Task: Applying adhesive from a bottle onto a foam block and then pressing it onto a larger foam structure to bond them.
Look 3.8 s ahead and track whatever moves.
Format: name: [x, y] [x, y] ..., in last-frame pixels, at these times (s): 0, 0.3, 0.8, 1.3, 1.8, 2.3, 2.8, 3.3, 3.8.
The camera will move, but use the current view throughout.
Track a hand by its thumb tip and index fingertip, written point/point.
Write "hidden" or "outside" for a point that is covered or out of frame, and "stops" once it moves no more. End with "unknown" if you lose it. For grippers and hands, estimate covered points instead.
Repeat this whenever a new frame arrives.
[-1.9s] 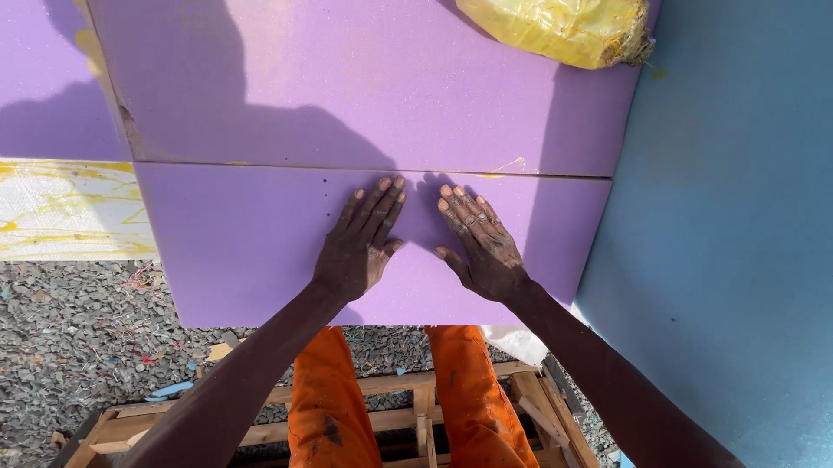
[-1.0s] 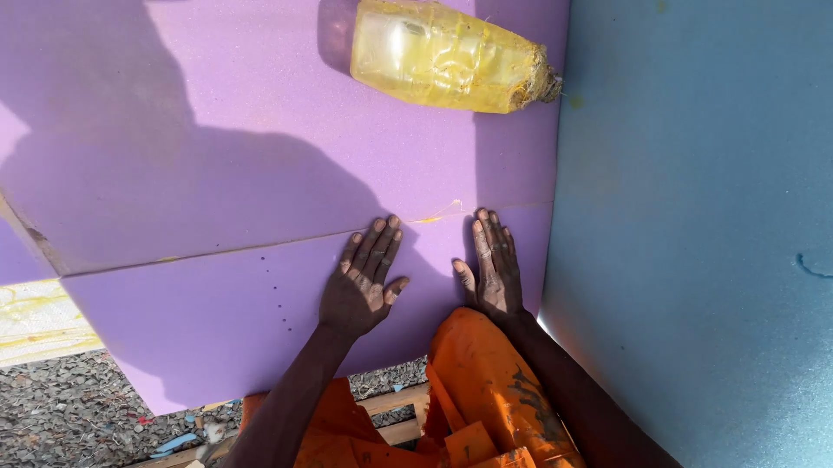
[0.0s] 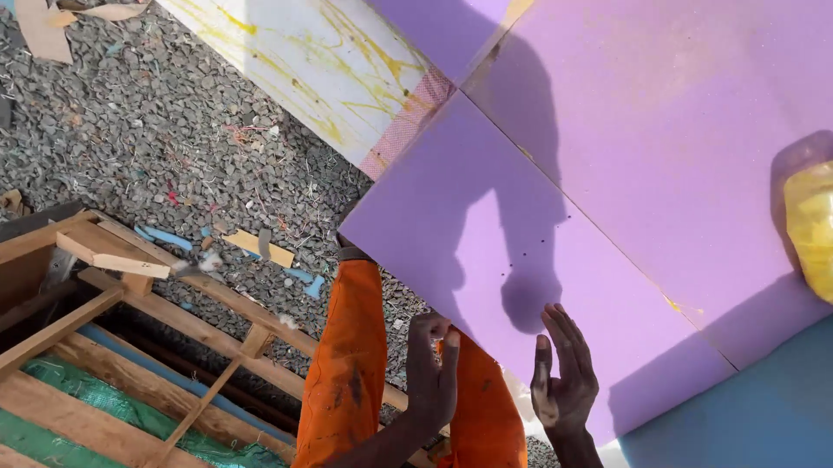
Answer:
left hand: [449, 333]/[447, 337] [370, 274]/[393, 266] [412, 261]/[422, 253] [411, 247]/[433, 239] [284, 267]/[326, 253] unknown
right hand: [543, 338]/[544, 316] [408, 207]/[401, 181] [394, 174]/[386, 143] [372, 187]/[364, 140] [209, 310]/[206, 229] outside/[205, 361] unknown

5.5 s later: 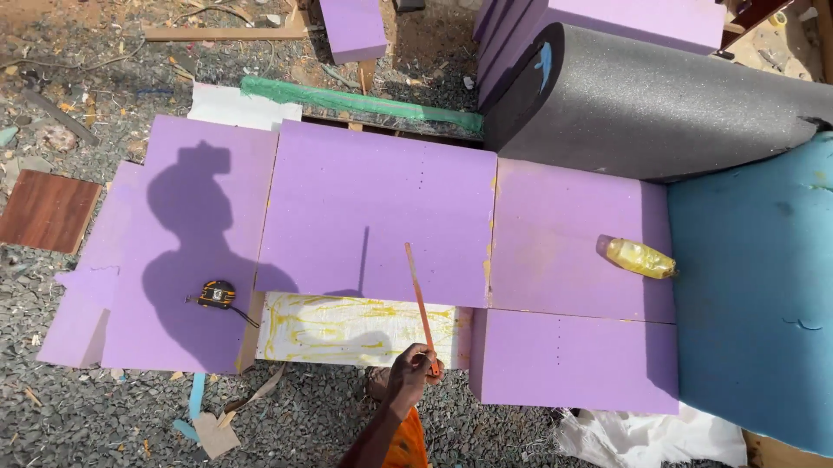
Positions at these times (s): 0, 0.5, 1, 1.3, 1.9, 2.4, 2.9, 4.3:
orange hacksaw blade: [422, 308] [406, 380] [281, 438] [233, 441] [95, 428] outside [18, 243] [156, 4]
left hand: [430, 353]/[433, 356] outside outside outside outside outside outside outside
right hand: [539, 436]/[529, 432] [448, 460]/outside outside outside outside outside outside outside

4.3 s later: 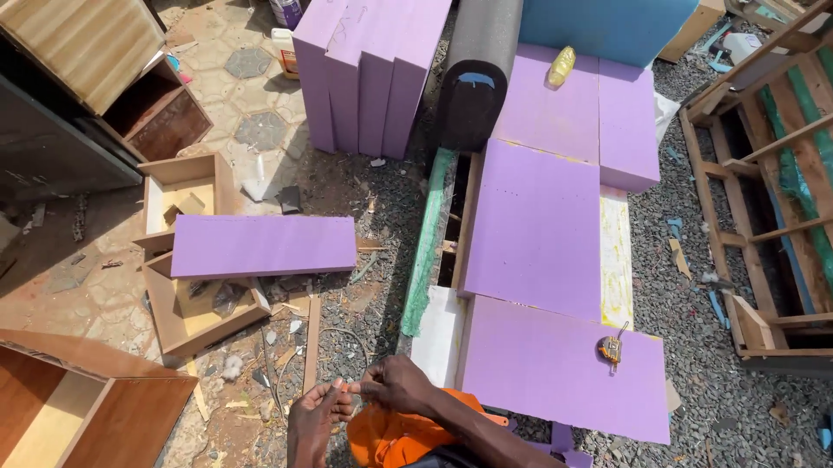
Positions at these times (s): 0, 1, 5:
orange hacksaw blade: [364, 389] [306, 223] hidden
long purple foam block: [264, 244] [264, 244] [647, 407]
left hand: [338, 382]/[344, 391] [308, 216]/[319, 225] outside
right hand: [354, 388]/[366, 402] [300, 226]/[316, 231] unknown

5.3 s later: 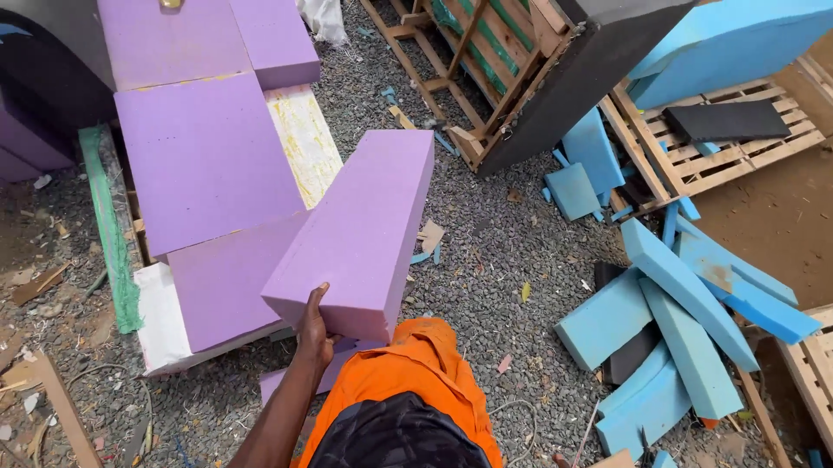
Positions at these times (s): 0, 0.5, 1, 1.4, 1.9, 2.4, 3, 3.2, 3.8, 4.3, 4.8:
orange hacksaw blade: hidden hidden [560, 228] [503, 108] [475, 90] [421, 44] [315, 28] [264, 15] [230, 29] stops
long purple foam block: [361, 231] [381, 188] [385, 106] [375, 82] [405, 87] [376, 71] outside outside outside outside outside
left hand: [329, 274]/[312, 300] [370, 217]/[348, 259] [381, 134]/[376, 158] [384, 95]/[368, 139] [410, 89]/[365, 97] [390, 76]/[341, 74] outside outside outside outside outside

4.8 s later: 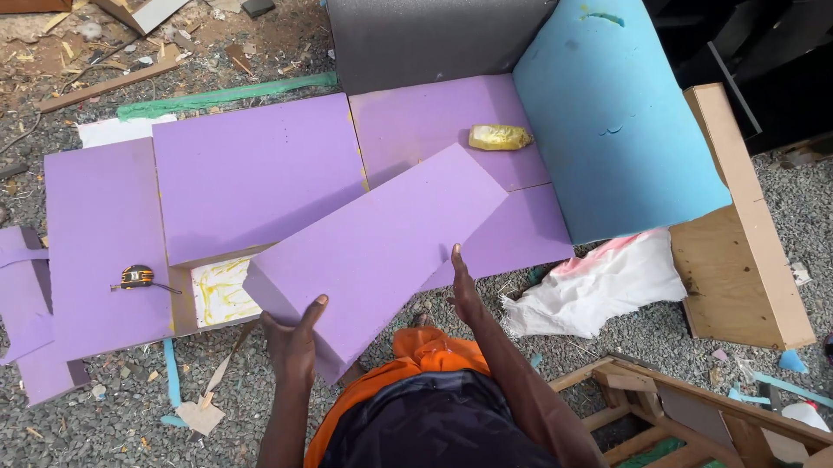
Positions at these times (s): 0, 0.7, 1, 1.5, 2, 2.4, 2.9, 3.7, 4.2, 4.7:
plastic bottle of yellow glue: [500, 137] [500, 137] [500, 137] [498, 142] [527, 136] [545, 138] [518, 188] [510, 219] [506, 250] [460, 219]
long purple foam block: [375, 254] [420, 237] [390, 309] [439, 299] [477, 273] [475, 273] [463, 306] [450, 323] [443, 323] [460, 310]
left hand: [323, 297]/[260, 315] [402, 323]/[318, 233] [274, 307]/[277, 313] [262, 306]/[276, 304] [446, 339]/[392, 318] [468, 344]/[401, 307] [470, 370]/[383, 341] [467, 377]/[374, 354] [462, 365]/[369, 343] [467, 352]/[381, 328]
right hand: [458, 249]/[456, 250] [542, 293]/[540, 292] [539, 221]/[534, 226] [491, 153]/[495, 119] [517, 126]/[531, 116] [544, 138]/[561, 114] [516, 203]/[537, 175] [511, 233]/[531, 213] [516, 264]/[533, 236] [485, 241]/[499, 209]

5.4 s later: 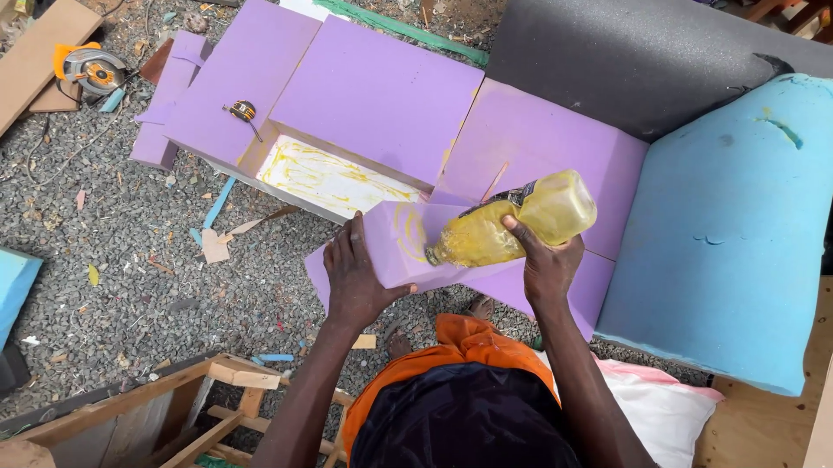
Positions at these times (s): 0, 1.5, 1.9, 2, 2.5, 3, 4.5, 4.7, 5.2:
plastic bottle of yellow glue: [512, 222] [599, 216] [593, 211] [577, 201] [554, 191] [537, 161] [495, 151] [494, 104] [564, 158]
long purple foam block: [410, 247] hidden hidden hidden [442, 224] [439, 198] [428, 208] [441, 202] [447, 194]
right hand: [499, 220]/[535, 204] [595, 206]/[613, 219] [590, 198]/[607, 209] [576, 190]/[591, 200] [550, 180]/[568, 188] [537, 150]/[552, 156] [495, 155]/[520, 135] [481, 99]/[514, 83] [542, 160]/[575, 153]

